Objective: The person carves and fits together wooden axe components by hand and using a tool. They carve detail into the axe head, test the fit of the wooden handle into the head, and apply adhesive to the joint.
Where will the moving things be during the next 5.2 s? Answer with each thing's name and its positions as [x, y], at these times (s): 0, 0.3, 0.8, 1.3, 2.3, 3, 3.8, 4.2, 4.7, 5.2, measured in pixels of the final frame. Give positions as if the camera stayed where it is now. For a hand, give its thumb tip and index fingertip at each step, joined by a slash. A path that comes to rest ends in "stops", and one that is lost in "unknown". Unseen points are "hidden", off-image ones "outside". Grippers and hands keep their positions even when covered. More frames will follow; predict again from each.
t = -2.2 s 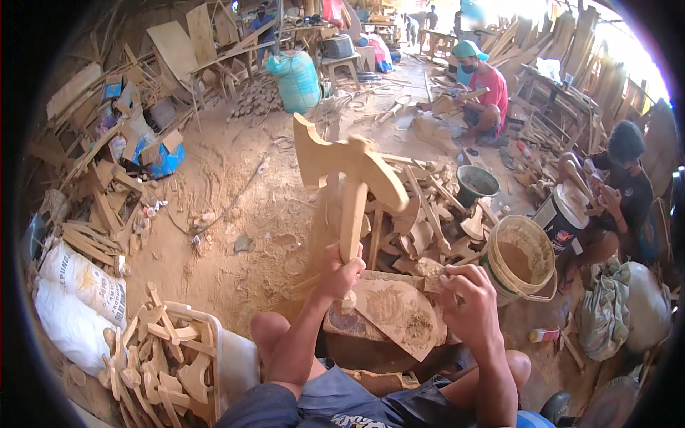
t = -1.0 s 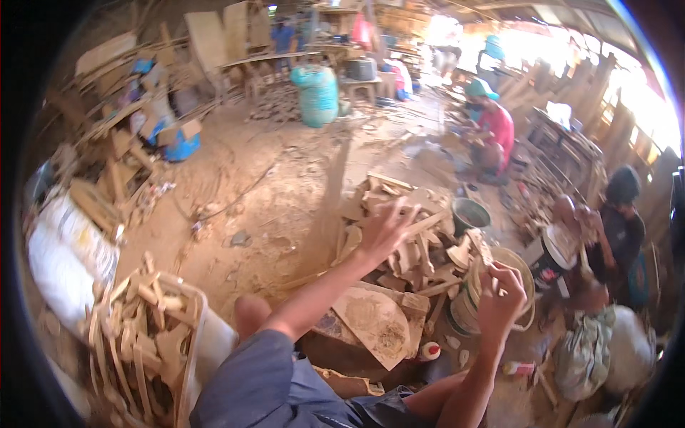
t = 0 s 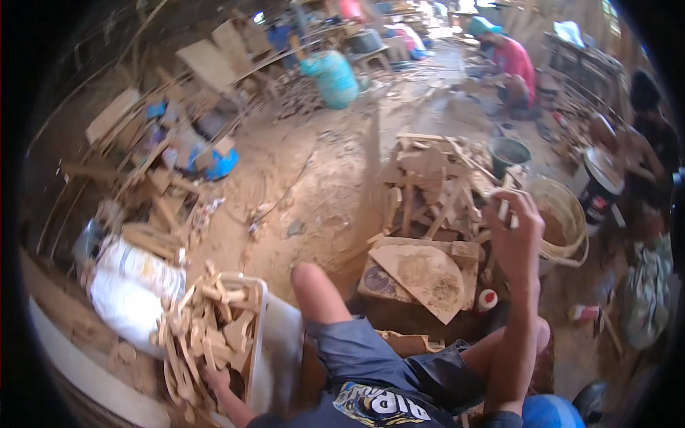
wooden toy axe: hidden hidden hidden hidden [432, 167] [417, 203] [405, 198] [385, 168] [392, 200] [397, 203]
small flat putty spatula: [503, 210] [491, 198] [484, 199] [505, 192] [515, 177] [502, 190] [448, 235] [523, 206] [524, 210] [518, 217]
left hand: [234, 364]/[217, 361] [226, 355]/[205, 348] [258, 308]/[239, 295] [136, 283]/[125, 287] [421, 159]/[445, 183] [398, 168]/[425, 191] [392, 153]/[404, 164] [371, 144]/[392, 153] [381, 155]/[400, 174] [375, 161]/[399, 181]
right hand: [504, 209]/[510, 196] [498, 219]/[502, 205] [492, 218]/[498, 203] [509, 215]/[513, 203] [516, 195]/[519, 181] [494, 207]/[497, 198] [439, 255]/[436, 244] [500, 216]/[497, 209] [503, 221]/[501, 215] [501, 227]/[500, 221]

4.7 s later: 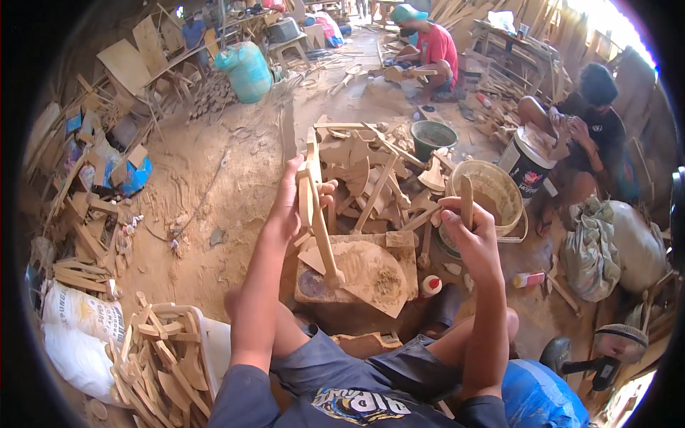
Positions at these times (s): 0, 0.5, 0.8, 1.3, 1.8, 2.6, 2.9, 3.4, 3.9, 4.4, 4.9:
wooden toy axe: [315, 203] [321, 206] [333, 224] [353, 263] [342, 266] stops
small flat putty spatula: [467, 200] [460, 208] [430, 224] [404, 285] [397, 288] [363, 292] [366, 300] [360, 290] [365, 286] [368, 300] [365, 301]
left hand: [298, 155]/[320, 173] [291, 162]/[319, 182] [334, 196]/[337, 208] [338, 242]/[345, 244] [339, 235]/[341, 243] stops
right hand: [445, 215]/[441, 207] [443, 220]/[440, 214] [434, 244]/[436, 222] [404, 298]/[406, 293] [402, 300]/[404, 295] [384, 301]/[372, 291] [389, 298]/[373, 292] [387, 295]/[371, 288] [385, 287]/[370, 281] [387, 305]/[370, 297] [375, 308]/[373, 302]

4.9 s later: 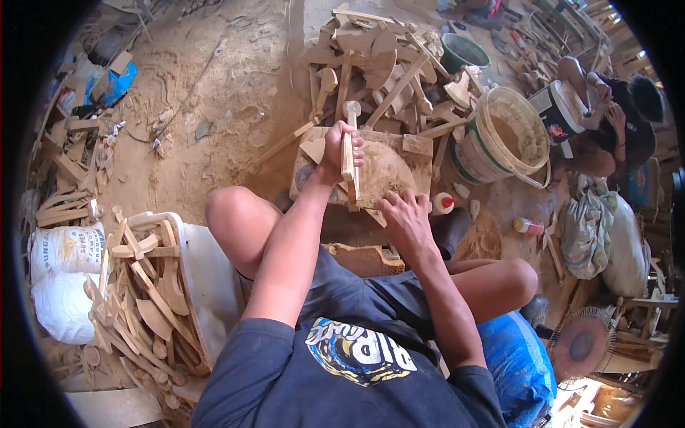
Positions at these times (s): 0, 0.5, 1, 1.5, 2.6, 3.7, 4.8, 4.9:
wooden toy axe: [350, 166] [346, 159] [352, 169] [363, 170] [368, 168] [375, 171] stops
small flat putty spatula: [375, 209] [409, 194] [403, 197] [387, 195] [392, 185] stops
left hand: [349, 126]/[350, 135] [349, 112]/[341, 122] [368, 135]/[341, 117] [404, 146]/[386, 125] [403, 145]/[387, 124] [403, 150]/[387, 131] stops
right hand: [385, 219]/[384, 211] [424, 224]/[418, 200] [406, 219]/[409, 199] [376, 203]/[392, 189] [390, 204]/[393, 195] stops

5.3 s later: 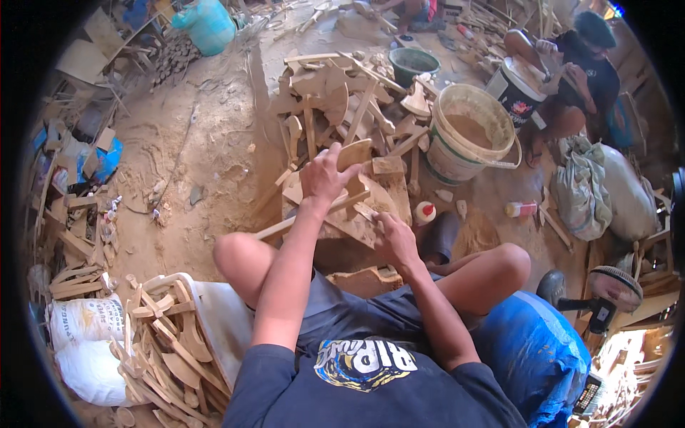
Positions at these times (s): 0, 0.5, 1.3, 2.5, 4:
wooden toy axe: [345, 199] [328, 210] [336, 213] [334, 208] [341, 221]
small flat putty spatula: [367, 212] [359, 218] [347, 211] [369, 194] [362, 210]
left hand: [361, 167]/[339, 155] [311, 175]/[288, 171] [321, 178]/[300, 173] [320, 174]/[300, 169] [333, 194]/[302, 180]
right hand: [378, 231]/[377, 219] [360, 229]/[357, 216] [352, 228]/[352, 214] [377, 209]/[379, 202] [361, 211]/[373, 207]

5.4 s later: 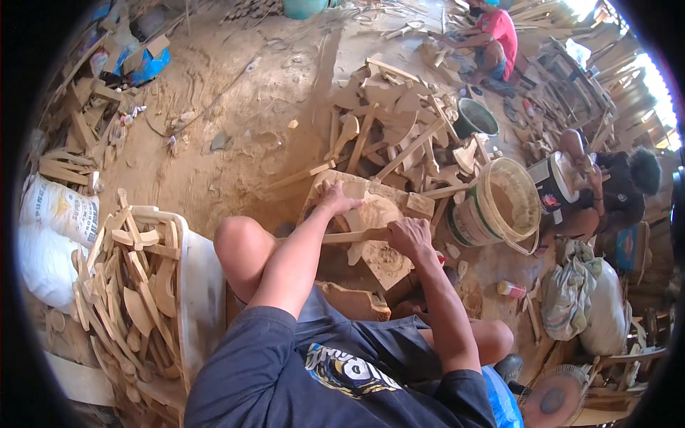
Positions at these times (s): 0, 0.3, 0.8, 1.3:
wooden toy axe: [358, 233] [345, 233] [367, 203] [357, 226]
small flat putty spatula: [383, 233] [406, 219] [489, 199] [411, 235]
left hand: [362, 205]/[337, 179] [353, 203]/[336, 177] [373, 209]/[386, 199] [332, 265]/[343, 243]
right hand: [391, 234]/[393, 235] [415, 221]/[424, 227] [489, 211]/[492, 207] [419, 244]/[421, 234]

